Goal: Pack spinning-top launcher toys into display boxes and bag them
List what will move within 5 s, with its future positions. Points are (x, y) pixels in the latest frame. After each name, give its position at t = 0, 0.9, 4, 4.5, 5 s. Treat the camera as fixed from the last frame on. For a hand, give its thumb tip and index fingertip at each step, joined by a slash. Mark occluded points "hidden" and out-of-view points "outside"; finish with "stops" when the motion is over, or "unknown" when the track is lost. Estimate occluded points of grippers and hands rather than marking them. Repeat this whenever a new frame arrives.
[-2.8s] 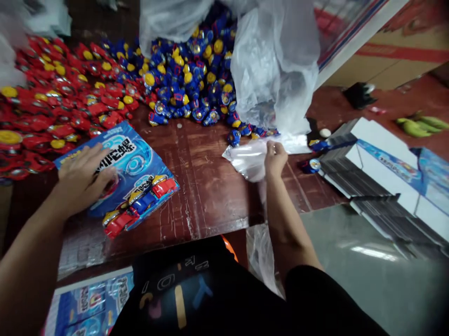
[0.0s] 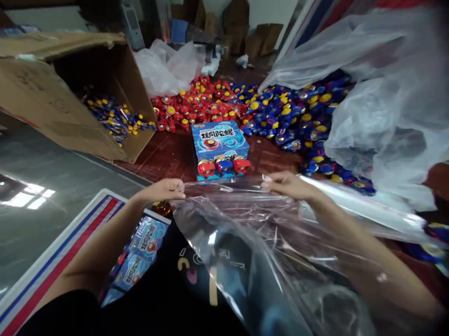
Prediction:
filled blue toy display box: (220, 149) (220, 149) hidden (254, 187) (269, 150)
clear plastic bag: (242, 238) (238, 266) hidden (258, 172) (286, 146)
left hand: (203, 192)/(194, 185) (202, 213)/(202, 215) unknown
right hand: (274, 176)/(283, 180) (281, 252)/(277, 258) unknown

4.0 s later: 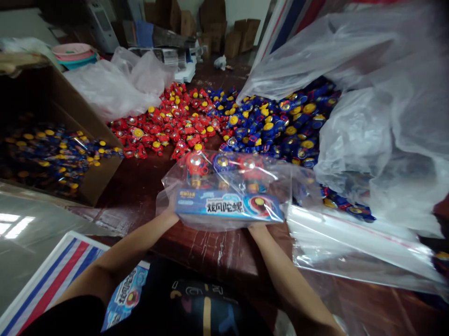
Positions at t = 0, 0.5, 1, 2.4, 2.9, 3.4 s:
filled blue toy display box: hidden (236, 234) (231, 274) (229, 226) (232, 214) (234, 206)
clear plastic bag: hidden (235, 227) (256, 258) (224, 251) (233, 226) (239, 209)

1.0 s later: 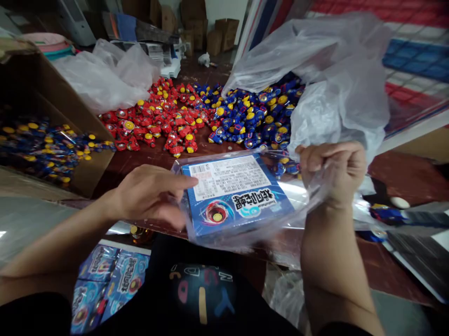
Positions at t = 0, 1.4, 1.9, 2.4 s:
filled blue toy display box: (234, 194) (220, 187) (233, 186) (242, 185)
clear plastic bag: (249, 196) (227, 186) (231, 176) (234, 169)
left hand: (196, 221)/(212, 182) (194, 165)/(172, 82) unknown

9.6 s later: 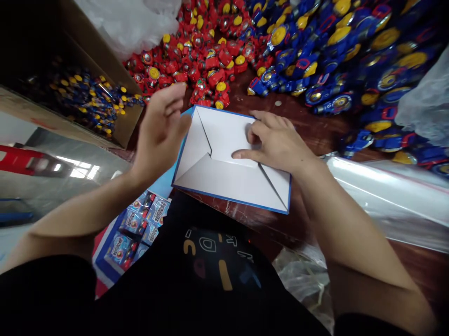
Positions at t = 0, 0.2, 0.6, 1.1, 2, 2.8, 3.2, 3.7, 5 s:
display box with turquoise insert: (232, 159) (232, 157) (213, 152) (234, 106) (232, 119) (233, 135) (239, 130) (225, 124) (225, 124)
red spinning-top launcher: hidden hidden hidden hidden hidden (199, 98) (199, 98) (195, 106) (210, 119)
left hand: (200, 124)/(203, 103) (200, 215)/(203, 213) (203, 206)/(218, 180) (208, 173)/(211, 166) (230, 119)/(205, 71) (256, 174)/(250, 146) (249, 158)/(251, 144) (115, 89)/(127, 96) (199, 128)/(206, 121)
right hand: (248, 152)/(266, 141) (242, 153)/(261, 136) (260, 158)/(281, 137) (326, 137)/(348, 111) (263, 141)/(264, 150) (244, 134)/(239, 123) unknown

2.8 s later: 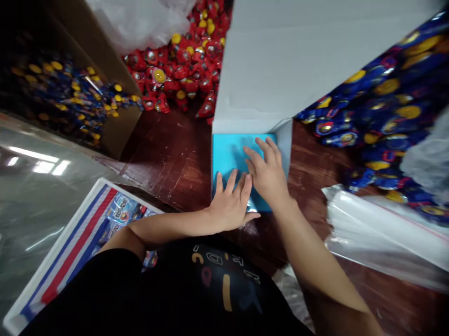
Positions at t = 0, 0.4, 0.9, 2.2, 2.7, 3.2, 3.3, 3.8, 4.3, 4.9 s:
display box with turquoise insert: (249, 163) (252, 156) (242, 151) (242, 151) (242, 151) (248, 151) (244, 145) stops
red spinning-top launcher: (207, 109) (207, 109) (201, 120) (237, 154) (271, 109) (235, 120) (238, 118) stops
red spinning-top launcher: hidden hidden hidden (212, 116) (212, 116) (212, 116) (212, 116) (202, 124) (230, 144) (230, 168)
small blue and yellow tube: hidden hidden hidden (210, 158) (237, 124) (233, 133) hidden hidden hidden (229, 129)
small blue and yellow tube: hidden hidden hidden hidden hidden hidden hidden hidden (169, 141) (211, 154)
left hand: (270, 206)/(264, 176) (263, 188)/(263, 171) (105, 89)/(118, 97) (220, 159)/(227, 152) (248, 184)/(252, 159) (265, 193)/(276, 186) (245, 174)/(253, 165) (139, 120)/(137, 120) (177, 145)/(171, 143) (215, 161)/(218, 160)

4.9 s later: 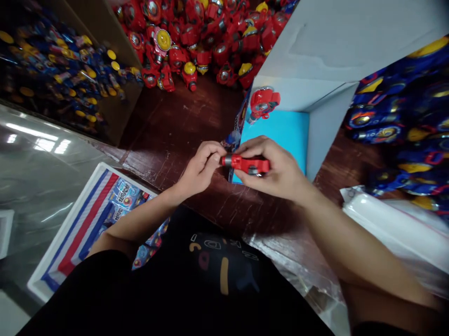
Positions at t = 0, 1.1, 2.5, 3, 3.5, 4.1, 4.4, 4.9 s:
display box with turquoise insert: (277, 135) (277, 135) (273, 145) (254, 148) stops
red spinning-top launcher: (248, 165) (275, 179) (265, 129) (259, 132) stops
red spinning-top launcher: (189, 75) (189, 75) (189, 75) (186, 86) (211, 126) (210, 165) (230, 180) (251, 191)
small blue and yellow tube: (226, 147) (233, 172) hidden hidden hidden hidden hidden hidden
small blue and yellow tube: hidden hidden hidden hidden (164, 133) (186, 163) (202, 173) (219, 183)
left hand: (231, 156)/(234, 154) (253, 177)/(256, 174) (272, 192)/(258, 147) (112, 104)/(106, 99) (177, 131)/(176, 120) (204, 164)/(208, 158) (220, 174)/(225, 169) (233, 187)/(239, 177)
right hand: (252, 171)/(259, 159) (267, 187)/(281, 174) (294, 132)/(281, 114) (193, 76)/(196, 72) (210, 127)/(202, 102) (220, 163)/(210, 149) (233, 176)/(239, 168) (246, 184)/(248, 164)

